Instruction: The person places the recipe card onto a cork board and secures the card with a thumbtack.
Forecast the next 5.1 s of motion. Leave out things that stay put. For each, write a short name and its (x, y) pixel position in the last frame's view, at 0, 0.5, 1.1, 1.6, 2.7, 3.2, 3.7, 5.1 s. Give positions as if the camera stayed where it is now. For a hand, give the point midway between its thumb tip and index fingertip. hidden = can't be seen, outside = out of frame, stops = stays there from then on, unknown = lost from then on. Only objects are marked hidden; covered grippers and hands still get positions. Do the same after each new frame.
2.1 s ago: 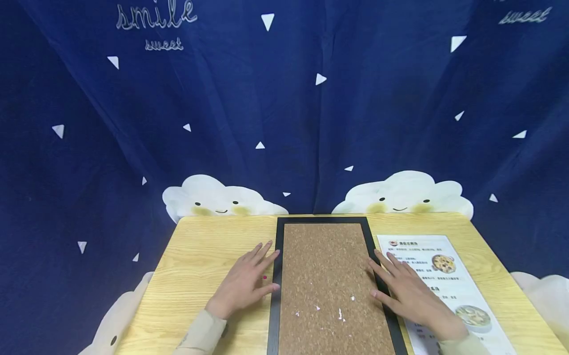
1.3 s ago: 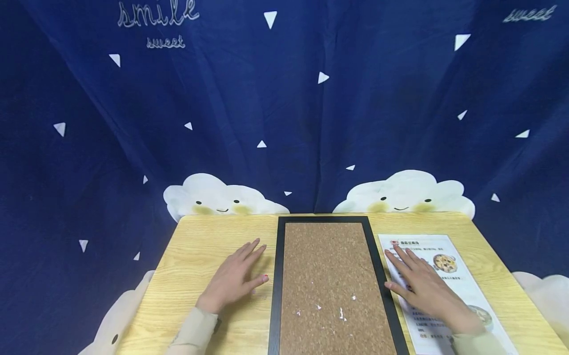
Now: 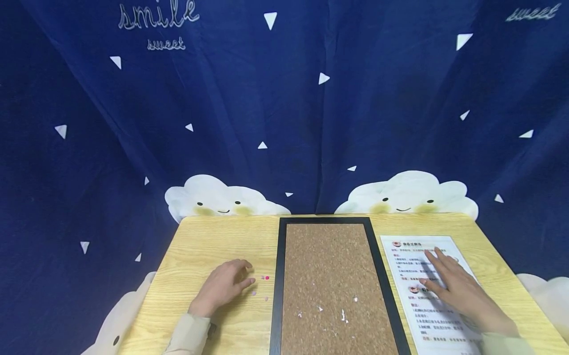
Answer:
laminated recipe card: (441, 292) (441, 292) (440, 291) (441, 289) (442, 282) (434, 273) (425, 263) (339, 279)
pale purple thumbtack: (253, 293) (253, 293) (253, 293) (252, 290) (252, 288) (252, 287) (256, 282) (270, 259)
left hand: (256, 274) (257, 281) (259, 285) (257, 289) (256, 287) (256, 285) (259, 280) (274, 258)
right hand: (426, 263) (440, 263) (460, 283) (469, 289) (472, 270) unknown

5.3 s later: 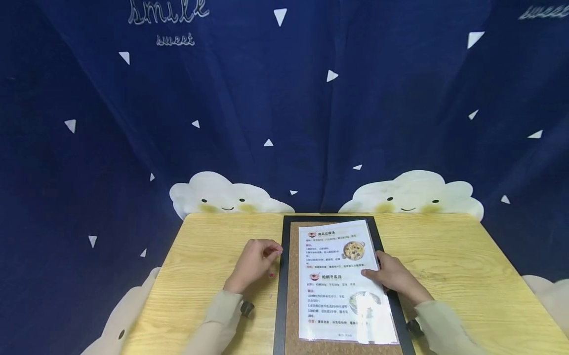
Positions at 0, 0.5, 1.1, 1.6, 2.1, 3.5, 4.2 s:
pale purple thumbtack: (280, 252) (290, 239) (300, 225) stops
left hand: (283, 251) (294, 237) (302, 224) (304, 225) (306, 226) (304, 225) (287, 233)
right hand: (368, 266) (368, 266) (368, 266) (376, 262) stops

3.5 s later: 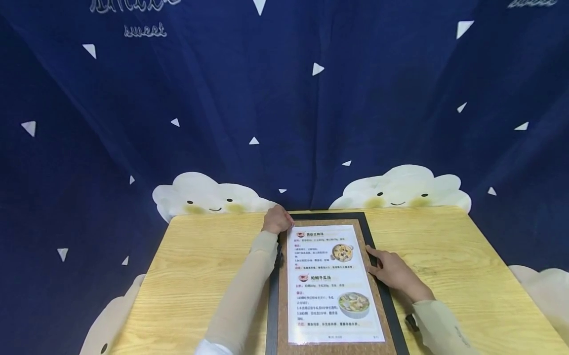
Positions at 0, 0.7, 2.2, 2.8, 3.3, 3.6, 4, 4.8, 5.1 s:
pale pink thumbtack: hidden (258, 277) (256, 276) (264, 264) (288, 239) (306, 230) (323, 225) (339, 225) (340, 225)
left hand: (294, 224) (276, 234) (257, 278) (266, 266) (290, 240) (309, 229) (325, 224) (341, 224) (340, 224)

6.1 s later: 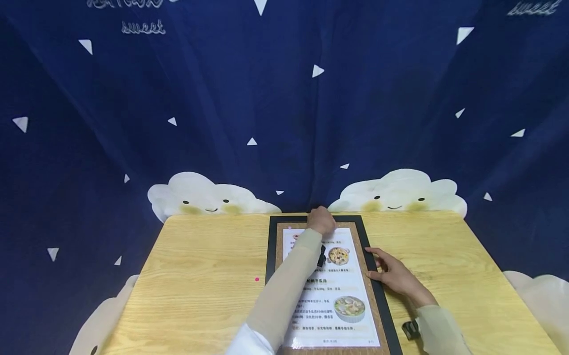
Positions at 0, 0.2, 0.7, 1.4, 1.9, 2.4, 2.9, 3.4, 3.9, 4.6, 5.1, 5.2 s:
translucent pink thumbtack: hidden hidden hidden hidden (255, 300) (254, 299) (276, 296) (295, 321) (301, 341) (302, 348) stops
left hand: (335, 224) (337, 218) (297, 233) (260, 287) (258, 300) (257, 299) (279, 296) (298, 320) (301, 338) (302, 348) stops

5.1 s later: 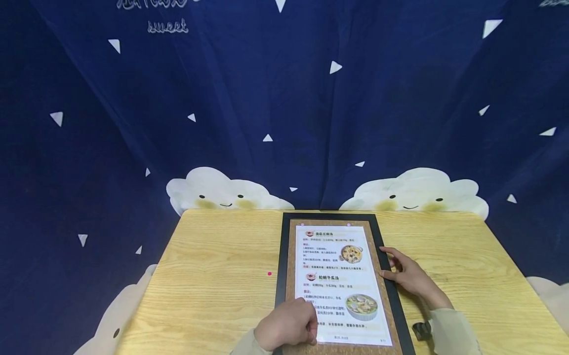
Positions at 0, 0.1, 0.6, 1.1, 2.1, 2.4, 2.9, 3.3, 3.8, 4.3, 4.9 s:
left hand: (314, 342) (314, 342) (315, 343) (315, 342) (313, 343) (315, 343) (311, 338) (311, 336) (293, 291) (269, 269) (271, 275)

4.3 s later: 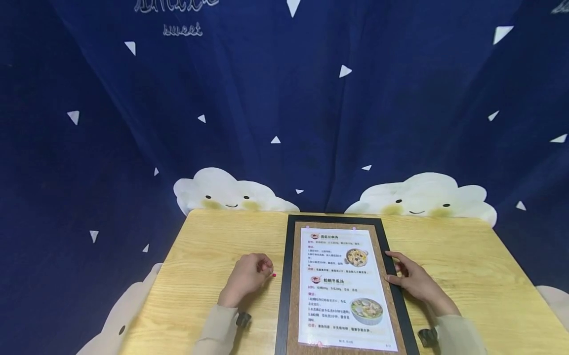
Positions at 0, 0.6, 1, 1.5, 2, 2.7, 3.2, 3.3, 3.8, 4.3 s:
bright pink thumbtack: (274, 275) (274, 275) (275, 273) (308, 278) (353, 303) (385, 339) (391, 351) stops
left hand: (274, 270) (275, 276) (278, 272) (308, 276) (352, 301) (386, 335) (393, 354) (392, 354) (388, 352) (388, 351)

